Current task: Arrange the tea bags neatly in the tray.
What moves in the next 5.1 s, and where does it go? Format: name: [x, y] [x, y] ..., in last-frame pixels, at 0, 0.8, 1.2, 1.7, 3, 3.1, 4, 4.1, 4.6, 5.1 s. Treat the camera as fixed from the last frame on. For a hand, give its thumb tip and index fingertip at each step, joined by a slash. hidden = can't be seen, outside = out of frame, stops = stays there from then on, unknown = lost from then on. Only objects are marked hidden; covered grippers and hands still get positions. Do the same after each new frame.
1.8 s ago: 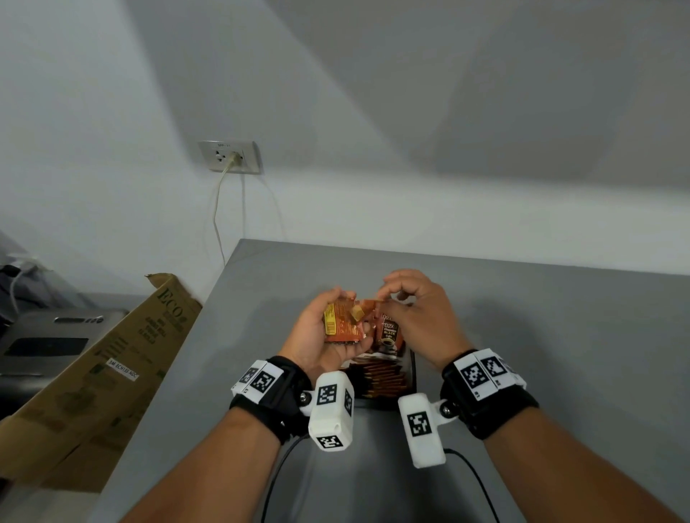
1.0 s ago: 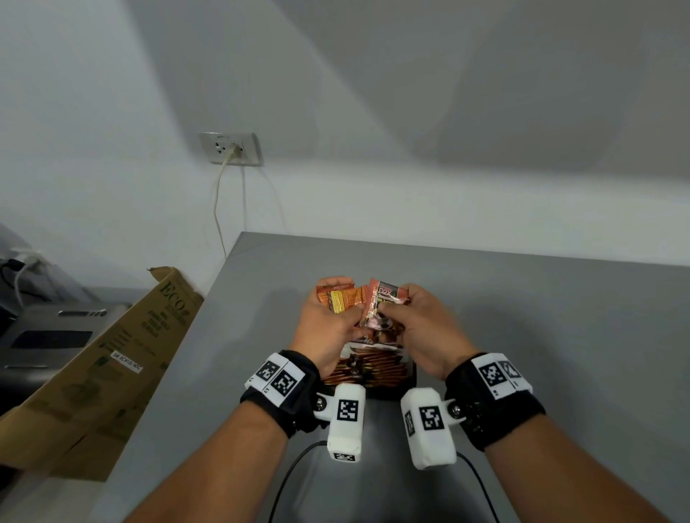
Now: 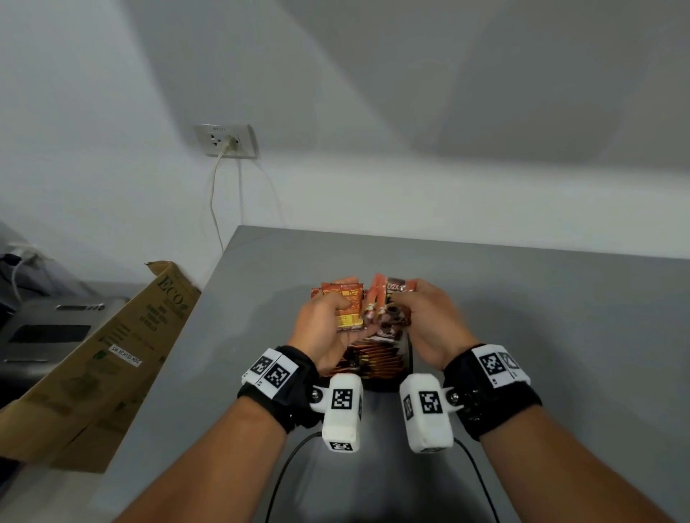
bunch of orange sachets: [362, 304] [364, 304] [365, 301] [358, 308] [303, 290] [297, 295] [290, 312] [291, 312] [335, 307] [323, 309]
orange sachet: hidden hidden hidden hidden [368, 280] [364, 301] [355, 314] [355, 314] hidden hidden
left hand: [348, 305]/[358, 288] [333, 300]/[357, 298] [354, 307]/[348, 294] [369, 308]/[377, 298] [324, 293]/[314, 272] [316, 299]/[308, 278] [311, 316]/[308, 301] [312, 317]/[309, 302] [355, 326]/[344, 296] [342, 312]/[335, 297]
right hand: [389, 297]/[383, 289] [385, 303]/[378, 294] [390, 299]/[380, 289] [365, 315]/[358, 292] [385, 277]/[380, 279] [379, 294]/[370, 295] [365, 304]/[363, 305] [365, 304]/[364, 304] [351, 312]/[347, 301] [399, 321]/[389, 316]

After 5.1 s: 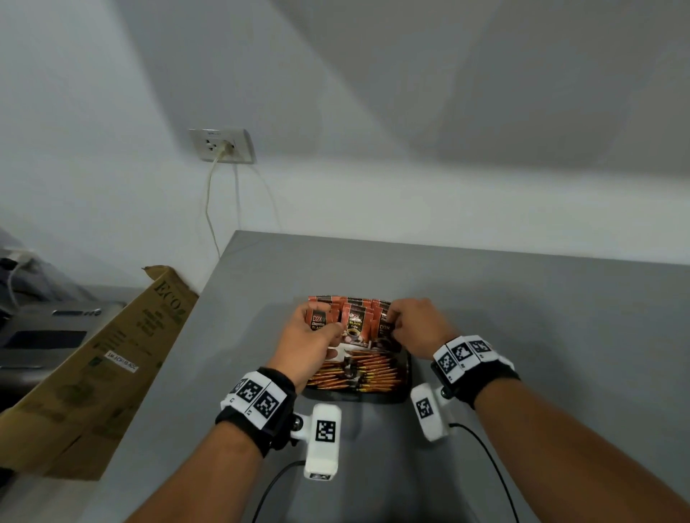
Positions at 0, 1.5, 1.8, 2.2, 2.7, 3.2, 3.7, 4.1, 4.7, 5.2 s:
bunch of orange sachets: [319, 319] [267, 327] [283, 325] hidden hidden hidden hidden hidden hidden hidden
bunch of orange sachets: hidden hidden hidden hidden hidden hidden [361, 357] [360, 352] [353, 323] [359, 328]
orange sachet: hidden hidden hidden [341, 305] [351, 328] hidden hidden hidden hidden hidden
left hand: [339, 323]/[332, 307] [280, 330]/[280, 320] [288, 333]/[286, 318] [312, 322]/[305, 306] [306, 335]/[306, 327] [349, 364]/[348, 345] [351, 356]/[348, 344] [351, 359]/[342, 339] [367, 316]/[371, 305] [369, 330]/[375, 309]
right hand: [398, 331]/[387, 326] [339, 314]/[327, 316] [338, 314]/[327, 316] [358, 296]/[346, 295] [368, 321]/[358, 317] [369, 354]/[366, 346] [365, 360]/[360, 343] [372, 350]/[364, 340] [357, 347]/[365, 275] [350, 360]/[344, 288]

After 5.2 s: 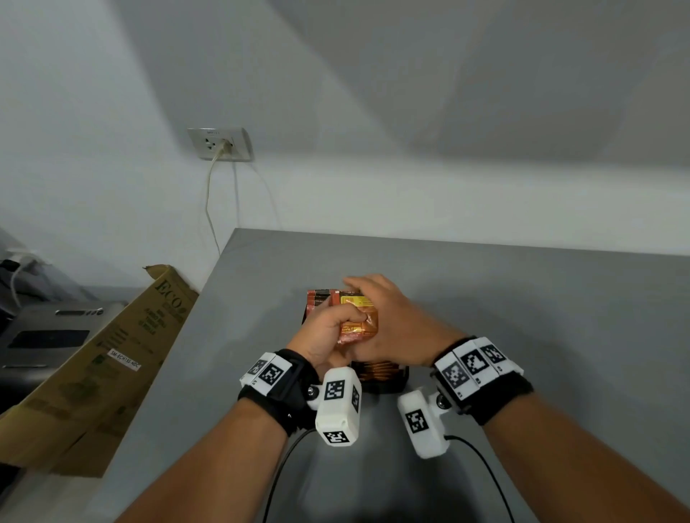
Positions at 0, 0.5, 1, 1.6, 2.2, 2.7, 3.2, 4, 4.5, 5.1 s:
bunch of orange sachets: [357, 318] [348, 318] [343, 324] [364, 314] [366, 312] [368, 315] [382, 314] [362, 317] [359, 331] [349, 316]
left hand: [366, 319]/[372, 299] [351, 277]/[363, 290] [346, 313]/[357, 293] [348, 317]/[359, 302] [356, 319]/[356, 298] [360, 319]/[361, 299] [350, 325]/[358, 313] [349, 291]/[372, 297] [370, 333]/[373, 299] [371, 333]/[356, 287]
right hand: [348, 348]/[342, 280] [389, 288]/[384, 284] [378, 310]/[378, 300] [388, 305]/[376, 295] [395, 303]/[382, 297] [389, 308]/[375, 306] [407, 299]/[390, 296] [368, 317]/[373, 290] [355, 364]/[333, 306] [366, 314]/[355, 294]

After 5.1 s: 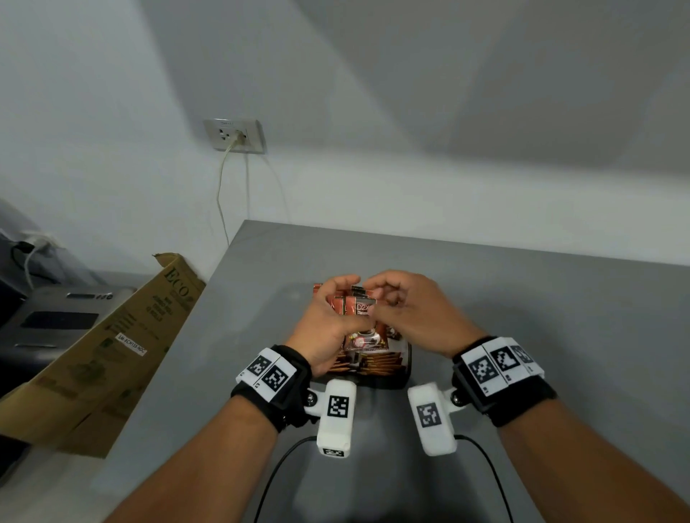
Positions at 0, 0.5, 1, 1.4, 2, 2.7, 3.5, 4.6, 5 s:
bunch of orange sachets: [355, 310] [288, 313] [281, 325] [316, 323] [282, 296] [292, 318] [310, 297] [329, 298] [328, 304]
orange sachet: hidden [350, 288] [379, 314] [389, 321] hidden hidden hidden hidden hidden
orange sachet: hidden hidden hidden hidden [332, 295] [324, 317] hidden hidden hidden
orange sachet: hidden hidden hidden hidden hidden hidden hidden [379, 303] [388, 327]
left hand: [376, 327]/[363, 281] [291, 306]/[284, 283] [285, 316]/[278, 297] [321, 323]/[319, 297] [299, 303]/[291, 284] [301, 316]/[291, 292] [338, 308]/[326, 286] [347, 309]/[344, 290] [341, 319]/[343, 298]
right hand: [371, 308]/[362, 288] [366, 280]/[357, 282] [392, 300]/[380, 300] [399, 313]/[390, 310] [346, 288]/[339, 287] [337, 302]/[331, 299] [364, 292]/[358, 286] [393, 299]/[390, 294] [403, 317]/[393, 317]

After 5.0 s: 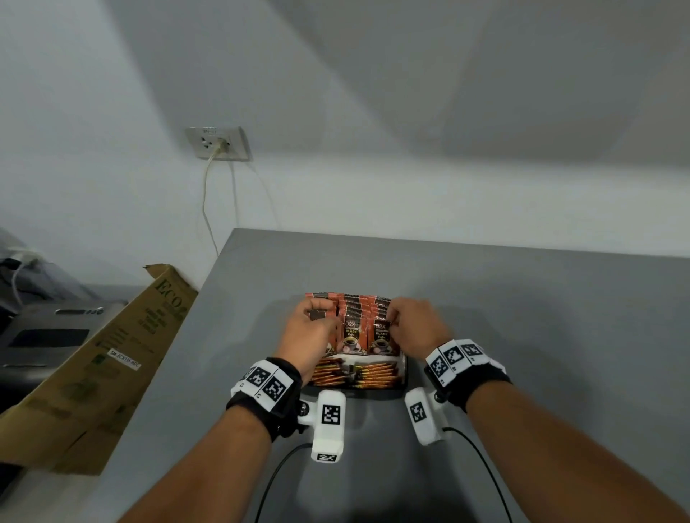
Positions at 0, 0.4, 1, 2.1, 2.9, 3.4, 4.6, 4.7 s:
bunch of orange sachets: [319, 316] [322, 317] [266, 336] hidden hidden hidden hidden hidden
bunch of orange sachets: hidden hidden hidden hidden [355, 368] [361, 347] [348, 319] [347, 323]
orange sachet: hidden [341, 323] [313, 338] [318, 338] hidden hidden hidden hidden
left hand: [334, 331]/[334, 309] [349, 336]/[339, 304] [275, 328]/[266, 319] [307, 331]/[309, 322] [333, 384]/[339, 359] [348, 371]/[343, 345] [350, 287]/[371, 297] [356, 293]/[368, 298]
right hand: [398, 325]/[388, 325] [367, 316]/[366, 307] [333, 320]/[321, 322] [372, 330]/[363, 329] [370, 365]/[365, 357] [381, 349]/[375, 342] [382, 298]/[385, 292] [383, 315]/[377, 309]

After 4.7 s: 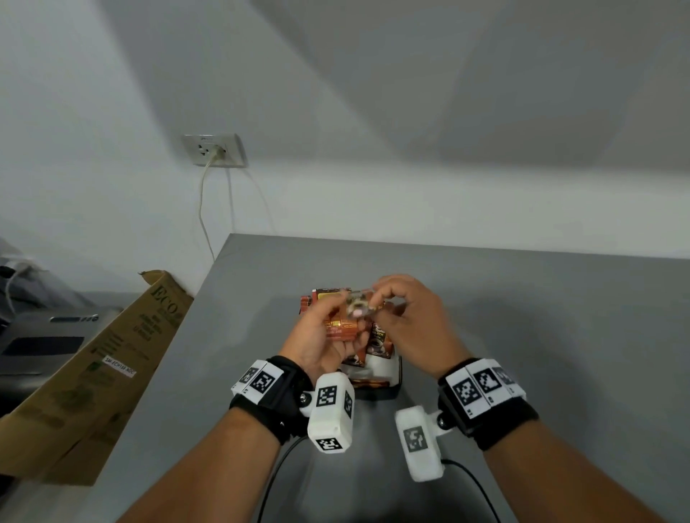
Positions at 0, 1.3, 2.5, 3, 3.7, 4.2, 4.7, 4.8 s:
bunch of orange sachets: [342, 324] [347, 302] [354, 305] [357, 304] [359, 312] [361, 309] [347, 327] [348, 326]
left hand: [349, 294]/[361, 299] [358, 317]/[355, 302] [358, 311]/[353, 301] [349, 297]/[354, 300] [336, 320]/[338, 302] [342, 320]/[330, 292] [360, 316]/[361, 303] [357, 322]/[362, 304]
right hand: [376, 315]/[370, 309] [378, 313]/[366, 304] [380, 312]/[370, 302] [380, 300]/[368, 291] [386, 313]/[372, 304] [376, 310]/[371, 294] [350, 325]/[356, 276] [342, 360]/[346, 273]

